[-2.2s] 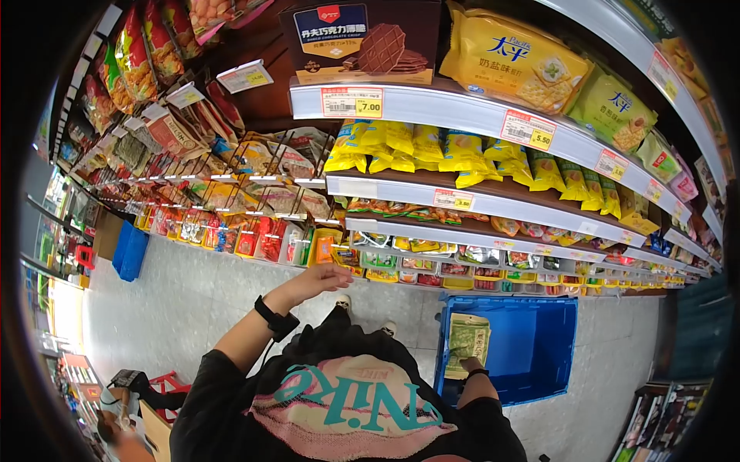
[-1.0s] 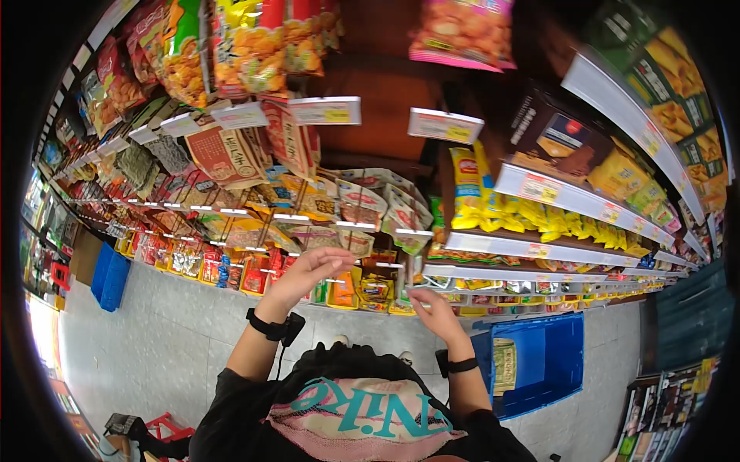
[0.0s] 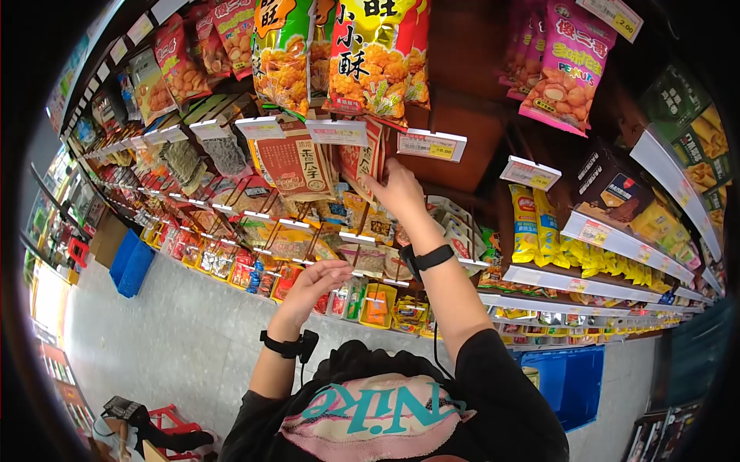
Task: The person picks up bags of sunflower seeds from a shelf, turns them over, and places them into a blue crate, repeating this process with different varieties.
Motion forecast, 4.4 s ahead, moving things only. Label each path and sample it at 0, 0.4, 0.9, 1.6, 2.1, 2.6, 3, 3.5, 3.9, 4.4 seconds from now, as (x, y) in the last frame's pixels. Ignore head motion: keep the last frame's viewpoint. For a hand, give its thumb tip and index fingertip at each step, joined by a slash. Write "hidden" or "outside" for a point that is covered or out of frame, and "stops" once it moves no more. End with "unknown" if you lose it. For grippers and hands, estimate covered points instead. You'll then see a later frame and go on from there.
bright red sunflower seed bags: (362, 159) (367, 159) (360, 186) (341, 209) (317, 234) (319, 239) (323, 245) (320, 250) (320, 250) (328, 241)
bright red sunflower seed bags: hidden hidden hidden hidden (362, 163) (365, 169) (355, 175) (349, 178) (347, 183) (345, 199)
left hand: (337, 272)/(345, 264) (330, 253)/(340, 248) (319, 229)/(320, 212) (319, 246)/(322, 229) (297, 269)/(299, 257) (298, 273)/(301, 261) (300, 277)/(304, 261) (297, 282)/(301, 265) (296, 282)/(301, 265) (302, 274)/(305, 255)
right hand: (366, 178)/(385, 171) (375, 173)/(392, 170) (378, 196)/(385, 187) (391, 181)/(390, 180) (367, 153)/(383, 138) (382, 171)/(392, 160) (375, 189)/(380, 174) (371, 205)/(374, 183) (370, 211)/(372, 188) (361, 242)/(363, 220)

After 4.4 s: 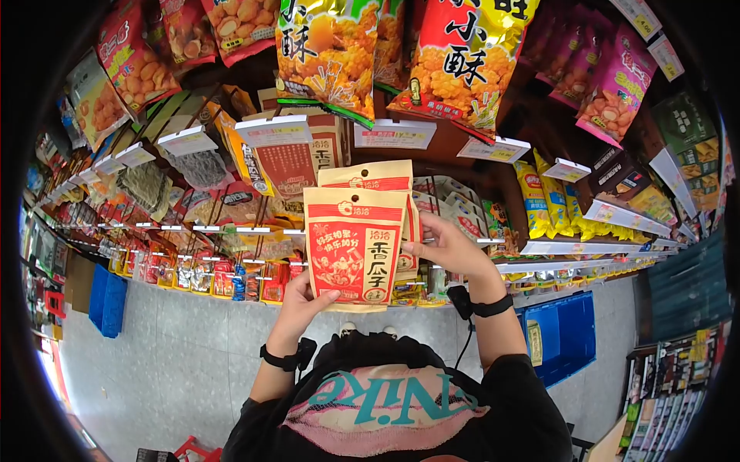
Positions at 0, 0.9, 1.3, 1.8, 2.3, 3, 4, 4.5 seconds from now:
bright red sunflower seed bags: (354, 248) (433, 281) (526, 312) (569, 315) (562, 337) (528, 343) (538, 339) (537, 341)
bright red sunflower seed bags: (376, 202) (445, 271) (540, 310) (575, 306) (566, 335) (535, 342) (543, 339) (557, 337)
left hand: (338, 294)/(333, 270) (402, 311)/(398, 272) (501, 341)/(491, 309) (520, 331)/(522, 305) (502, 307)/(502, 297) (533, 324)/(526, 315) (506, 300)/(502, 294) (499, 288)/(496, 282)
right hand: (406, 249)/(399, 224) (462, 318)/(457, 280) (531, 344)/(535, 307) (568, 335)/(576, 312) (564, 347)/(573, 340) (530, 350)/(532, 338) (538, 335)/(540, 333) (520, 319)/(519, 312)

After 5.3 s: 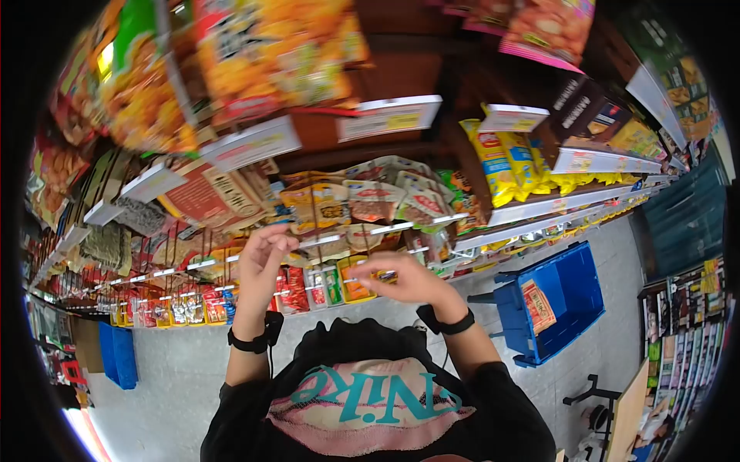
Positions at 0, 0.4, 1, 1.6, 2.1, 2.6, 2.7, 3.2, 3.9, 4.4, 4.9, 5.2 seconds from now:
dark red and tan sunflower seed bags: (214, 196) (214, 196) (215, 204) (210, 221) (221, 235) (214, 263) (212, 263) (208, 265) (210, 271) (216, 273) (276, 277) (363, 283)
dark red and tan sunflower seed bags: hidden hidden hidden hidden (199, 149) (199, 149) (206, 178) (207, 178) (182, 216) (191, 229) (261, 263) (358, 283)
left hand: (284, 243)/(286, 228) (200, 239)/(183, 221) (213, 250)/(206, 228) (213, 270)/(209, 241) (222, 281)/(217, 255) (216, 303)/(212, 282) (216, 305)/(211, 284) (214, 306)/(210, 285) (215, 309)/(211, 286) (220, 311)/(217, 288) (261, 311)/(263, 286) (330, 314)/(334, 289)
right hand: (367, 284)/(357, 271) (261, 228)/(261, 190) (240, 234)/(252, 201) (238, 259)/(252, 227) (252, 264)/(262, 238) (243, 190)/(261, 150) (233, 189)/(256, 149) (231, 191)/(252, 173) (241, 229)/(239, 210) (260, 253)/(258, 234) (327, 289)/(321, 260) (409, 304)/(398, 273)

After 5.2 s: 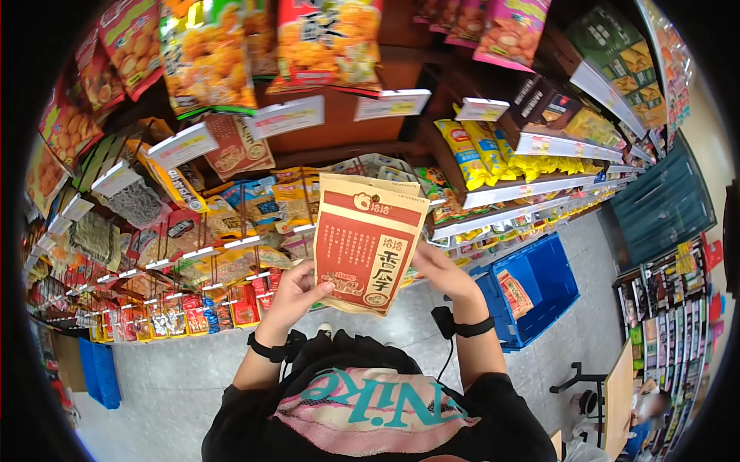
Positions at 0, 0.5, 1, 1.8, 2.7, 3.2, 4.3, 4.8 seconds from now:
dark red and tan sunflower seed bags: (365, 247) (493, 260) (549, 260) (510, 291) (513, 285) stops
dark red and tan sunflower seed bags: (369, 236) (524, 253) (559, 249) (521, 288) (539, 267) hidden hidden hidden
left hand: (332, 286)/(333, 263) (461, 299)/(463, 274) (487, 257)/(491, 245) (503, 253)/(500, 244) (377, 250)/(378, 241) (294, 218)/(278, 195) (238, 171)/(218, 155) (229, 174)/(209, 161)
right hand: (404, 269)/(392, 244) (493, 298)/(493, 261) (554, 282)/(564, 263) (524, 297)/(523, 292) (425, 262)/(414, 255) (330, 209)/(319, 185) (254, 152)/(257, 139) (252, 162)/(260, 150)

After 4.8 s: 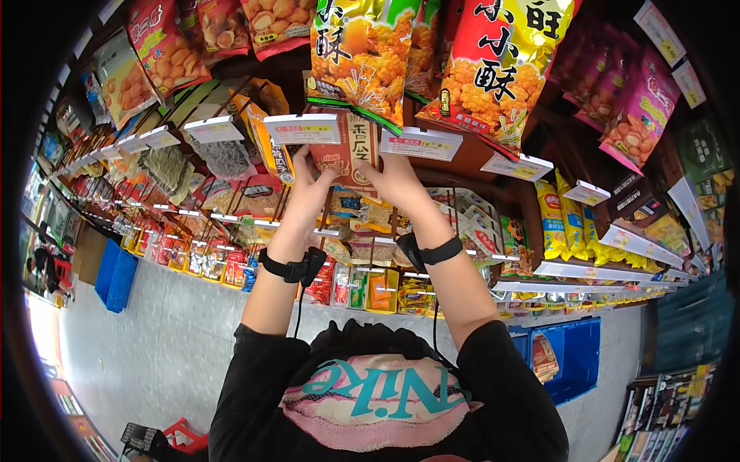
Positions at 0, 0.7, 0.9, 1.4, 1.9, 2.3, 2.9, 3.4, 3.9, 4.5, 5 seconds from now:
dark red and tan sunflower seed bags: (343, 148) (334, 171) (332, 179) (320, 197) (311, 225) (307, 230) (306, 232) (300, 240) (297, 242) (348, 258) (443, 298)
dark red and tan sunflower seed bags: hidden hidden hidden (322, 108) (322, 108) (325, 121) (299, 149) (283, 170) (281, 187) (350, 216) (500, 296)
left hand: (334, 165)/(314, 144) (325, 200)/(303, 173) (327, 213)/(308, 183) (319, 233)/(294, 198) (306, 263)/(296, 233) (299, 267)/(292, 239) (298, 267)/(293, 238) (296, 273)/(291, 245) (293, 276)/(288, 248) (331, 299)/(325, 256) (438, 337)/(422, 302)
right hand: (359, 161)/(368, 151) (354, 192)/(355, 181) (355, 200)/(353, 188) (353, 218)/(346, 203) (356, 139)/(365, 123) (354, 142)/(362, 124) (345, 179)/(360, 157) (338, 208)/(346, 190) (341, 220)/(347, 200) (383, 264)/(380, 244) (468, 345)/(471, 278)

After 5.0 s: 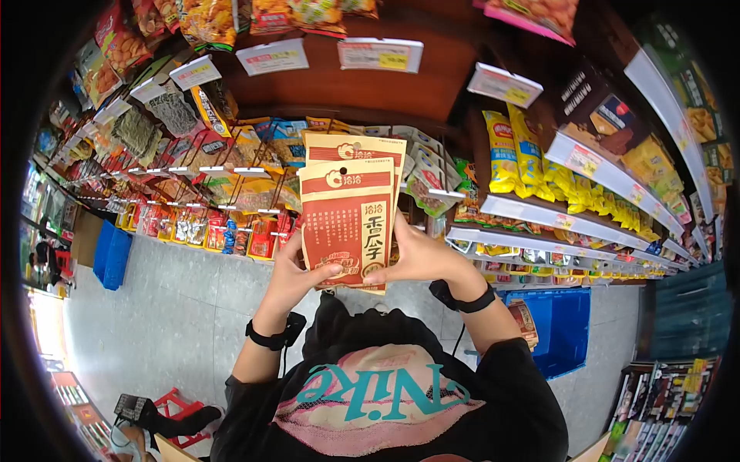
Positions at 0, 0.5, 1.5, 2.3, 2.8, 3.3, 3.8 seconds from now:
dark red and tan sunflower seed bags: (348, 225) (397, 250) (508, 299) (546, 326) (542, 332) (569, 339) (533, 331)
dark red and tan sunflower seed bags: (358, 196) (417, 237) (547, 294) (562, 319) (556, 328) (582, 336) (545, 329)
left hand: (339, 268)/(326, 229) (369, 269)/(361, 231) (491, 287)/(484, 284) (542, 299)/(536, 292) (537, 304)/(532, 299) (533, 307)/(528, 303) (531, 307)/(525, 303)
right hand: (368, 277)/(376, 200) (410, 297)/(427, 240) (516, 333)/(520, 291) (550, 339)/(553, 321) (550, 345)/(541, 332) (567, 349)/(570, 340) (531, 345)/(538, 341)

